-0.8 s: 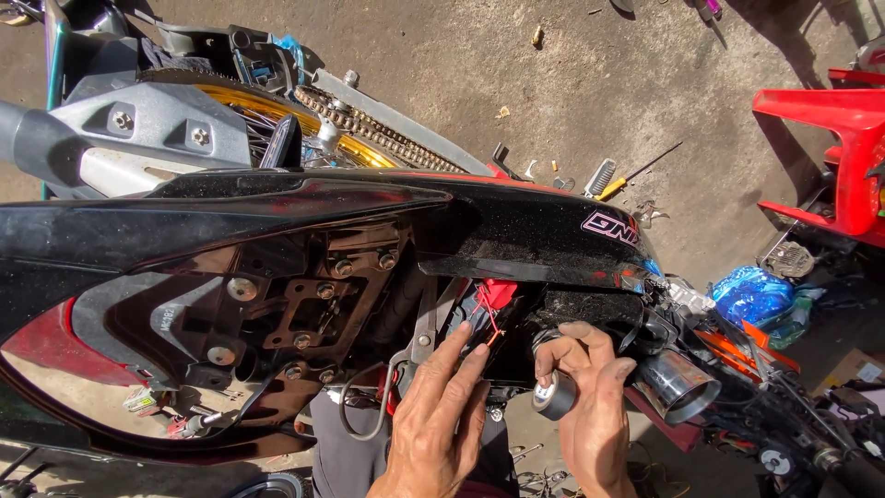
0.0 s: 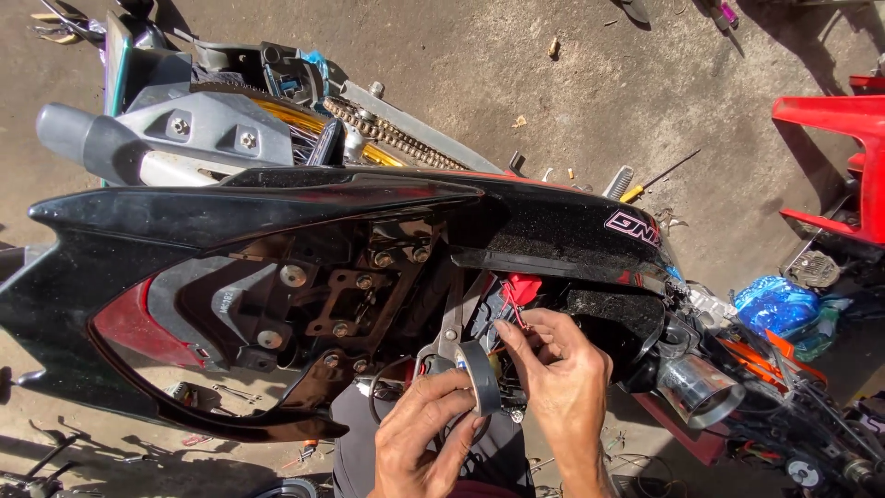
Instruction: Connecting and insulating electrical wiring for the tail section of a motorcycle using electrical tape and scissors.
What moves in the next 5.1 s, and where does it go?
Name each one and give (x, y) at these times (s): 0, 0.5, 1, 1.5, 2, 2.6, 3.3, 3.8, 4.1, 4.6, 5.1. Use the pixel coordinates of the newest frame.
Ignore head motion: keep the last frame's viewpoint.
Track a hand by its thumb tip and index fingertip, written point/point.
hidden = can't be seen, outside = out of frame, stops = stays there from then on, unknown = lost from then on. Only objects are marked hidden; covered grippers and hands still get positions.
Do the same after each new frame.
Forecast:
roll of black electrical tape: (478, 378) (484, 339) (501, 335) (472, 327) (497, 383) (524, 402) (559, 433) (592, 436) (593, 435) (554, 482) outside
left hand: (480, 415)/(483, 400) (472, 374)/(482, 359) (494, 368)/(504, 360) (469, 359)/(481, 357) (486, 420)/(497, 410) (488, 436)/(492, 422) (543, 463)/(541, 451) (594, 469)/(588, 438) (601, 476)/(590, 456) outside/(557, 485) outside
right hand: (499, 333)/(517, 323) (535, 330)/(536, 315) (532, 338)/(525, 330) (543, 336)/(548, 311) (503, 439)/(504, 390) (518, 450)/(514, 439) (547, 476)/(542, 461) (584, 474)/(587, 454) (597, 468)/(621, 434) (638, 427)/(631, 416) (707, 419)/(699, 414)

